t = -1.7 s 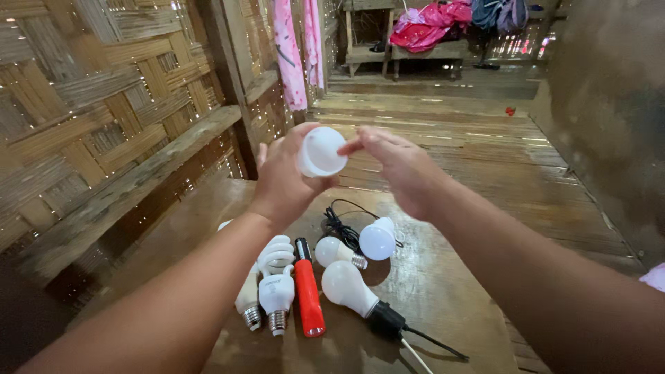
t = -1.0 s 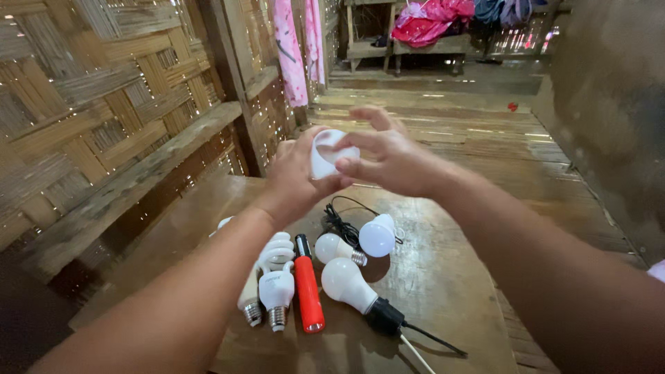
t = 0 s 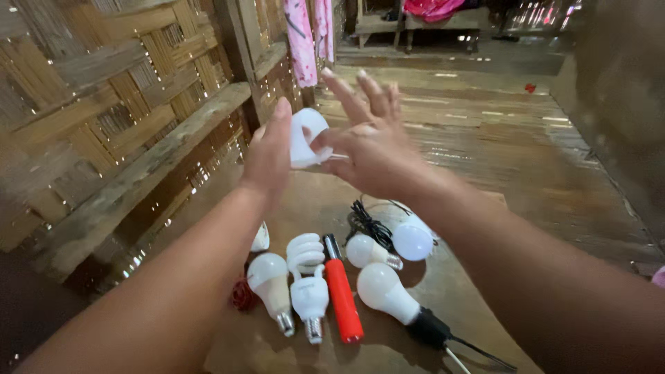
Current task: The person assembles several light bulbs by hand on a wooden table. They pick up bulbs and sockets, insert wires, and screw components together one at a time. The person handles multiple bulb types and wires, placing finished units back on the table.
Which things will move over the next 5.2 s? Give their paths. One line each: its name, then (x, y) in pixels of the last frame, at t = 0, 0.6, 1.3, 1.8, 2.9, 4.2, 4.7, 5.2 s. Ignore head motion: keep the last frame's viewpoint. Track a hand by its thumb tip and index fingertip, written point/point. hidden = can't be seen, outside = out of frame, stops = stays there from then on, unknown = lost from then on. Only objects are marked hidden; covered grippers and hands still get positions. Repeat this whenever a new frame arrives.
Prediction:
white translucent bulb cover: (309, 138) (302, 129) (296, 146) (295, 122) (274, 133) (255, 138) (241, 167) (262, 199)
left hand: (281, 98)/(308, 121) (274, 99)/(299, 117) (273, 116)/(300, 128) (290, 135)/(292, 125) (253, 123)/(257, 92) (208, 118)/(245, 109) (219, 122)/(257, 135) (246, 243)/(251, 210)
right hand: (328, 174)/(321, 155) (305, 155)/(291, 141) (282, 180)/(289, 173) (315, 111)/(315, 92) (301, 110)/(286, 106) (283, 116)/(265, 127) (215, 177)/(236, 143) (254, 215)/(273, 176)

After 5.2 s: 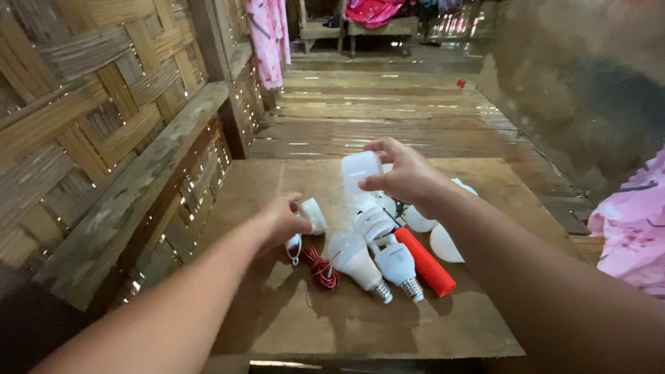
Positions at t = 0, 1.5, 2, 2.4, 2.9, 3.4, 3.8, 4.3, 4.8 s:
white translucent bulb cover: (362, 171) (382, 175) (397, 163) (395, 168) (390, 169) (380, 164) (381, 163) (387, 160) (409, 171)
white LED bulb base with hook and red wire: (310, 218) (331, 180) (359, 169) (360, 173) (355, 177) (348, 172) (352, 170) (364, 171) (378, 179)
left hand: (312, 228)/(302, 198) (335, 199)/(334, 170) (365, 195)/(361, 155) (376, 200)/(379, 157) (376, 198)/(377, 154) (375, 190)/(376, 155) (377, 189)/(374, 160) (386, 194)/(363, 154) (356, 226)/(343, 189)
right hand: (362, 186)/(364, 150) (383, 187)/(388, 153) (397, 187)/(398, 131) (402, 194)/(401, 137) (401, 193)/(395, 143) (392, 182)/(386, 133) (388, 177)/(379, 135) (387, 154)/(385, 129) (409, 157)/(403, 150)

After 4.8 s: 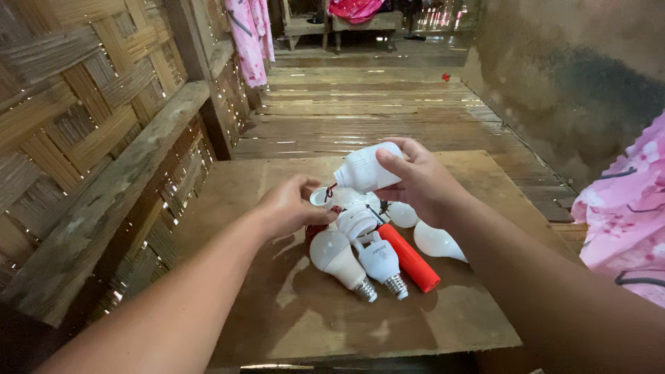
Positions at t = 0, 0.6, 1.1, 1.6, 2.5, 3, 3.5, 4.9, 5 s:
white translucent bulb cover: (383, 164) (387, 165) (383, 161) (383, 156) (388, 147) (393, 134) (392, 145) (397, 136) (396, 136)
white LED bulb base with hook and red wire: (352, 173) (357, 177) (353, 176) (352, 172) (353, 155) (358, 143) (358, 143) (360, 135) (359, 136)
left hand: (334, 221)/(321, 185) (338, 210)/(330, 193) (338, 208)/(328, 185) (343, 201)/(336, 180) (340, 173)/(341, 154) (346, 163)/(346, 138) (350, 164)/(348, 137) (346, 144)/(344, 111) (345, 149)/(338, 128)
right hand: (382, 150)/(378, 144) (382, 161)/(387, 138) (372, 177)/(376, 129) (372, 171)/(377, 125) (379, 158)/(390, 121) (385, 145)/(395, 106) (398, 117)/(394, 143) (395, 121)/(398, 121) (393, 123)/(397, 120)

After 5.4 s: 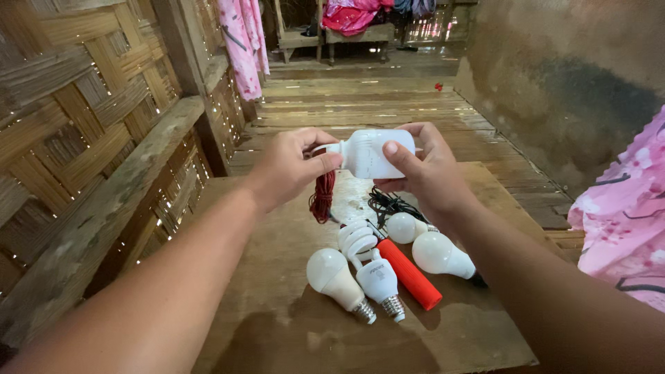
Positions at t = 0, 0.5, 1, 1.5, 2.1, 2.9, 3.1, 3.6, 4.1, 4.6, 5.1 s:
white translucent bulb cover: (393, 153) (391, 146) (390, 154) (370, 126) (372, 111) (327, 90) (332, 95) (345, 123) (349, 140) (340, 151) (371, 165)
white LED bulb base with hook and red wire: (355, 154) (357, 153) (361, 164) (365, 164) (370, 150) (345, 132) (341, 130) (366, 134) (374, 133) (368, 134) (382, 135)
left hand: (343, 158)/(343, 151) (347, 163)/(332, 163) (359, 182)/(337, 171) (353, 119)/(372, 128) (364, 107)/(361, 118) (334, 71)/(325, 63) (342, 67)/(342, 65) (334, 70)/(352, 91) (338, 94)/(353, 115) (326, 112)/(351, 131) (380, 126)/(383, 139)
right hand: (389, 140)/(392, 134) (390, 140)/(399, 131) (398, 123)/(400, 141) (373, 94)/(363, 106) (383, 66)/(356, 94) (353, 107)/(332, 120) (349, 118)/(338, 130) (368, 88)/(365, 101) (378, 96)/(374, 97) (393, 109)/(375, 120) (399, 92)/(385, 119)

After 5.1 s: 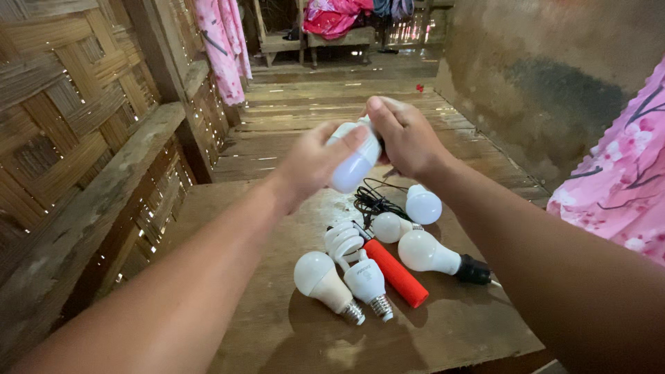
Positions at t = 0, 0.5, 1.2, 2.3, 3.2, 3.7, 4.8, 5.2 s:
white translucent bulb cover: (349, 169) (319, 178) (308, 224) (308, 227) (315, 234) stops
white LED bulb base with hook and red wire: (359, 139) (337, 157) (316, 202) (317, 210) (324, 216) (320, 213) (328, 214) (328, 214)
left hand: (355, 131)/(359, 143) (330, 155)/(322, 158) (309, 189)/(303, 216) (311, 192)/(307, 217) (318, 206)/(311, 217) (317, 204)/(301, 211) (299, 220)/(273, 220) (324, 242)/(296, 250)
right hand: (372, 97)/(361, 123) (348, 171)/(344, 149) (340, 195)/(338, 183) (356, 191)/(358, 191) (356, 211)/(358, 210) (355, 199)/(360, 195) (383, 199)/(379, 185) (429, 190)/(422, 181)

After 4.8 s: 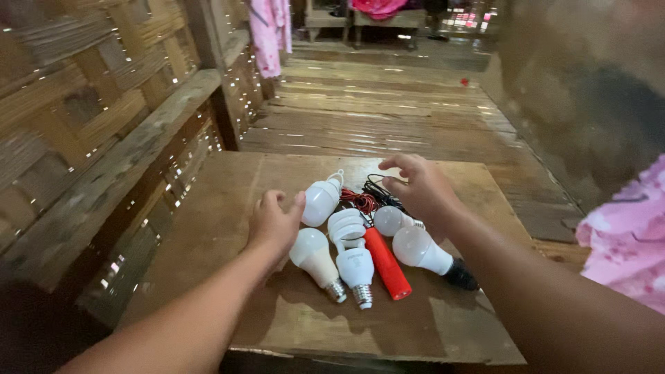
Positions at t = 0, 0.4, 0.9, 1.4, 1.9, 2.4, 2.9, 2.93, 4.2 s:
cream and white LED bulb: (316, 261) (316, 261) (325, 266) (313, 264) (317, 263) (382, 195) (431, 141) (434, 139) (486, 97)
left hand: (304, 195)/(281, 193) (325, 217)/(300, 223) (336, 234)/(312, 236) (323, 234)/(309, 238) (325, 233)/(314, 236) (378, 173)/(358, 185) (422, 106)/(429, 131) (434, 108)/(433, 126) (491, 137)/(465, 48)
right hand: (385, 182)/(384, 169) (432, 178)/(426, 169) (448, 191)/(441, 181) (454, 198)/(446, 188) (455, 203)/(446, 193) (425, 220)/(412, 184) (474, 133)/(448, 166) (475, 131)/(449, 163) (505, 94)/(488, 67)

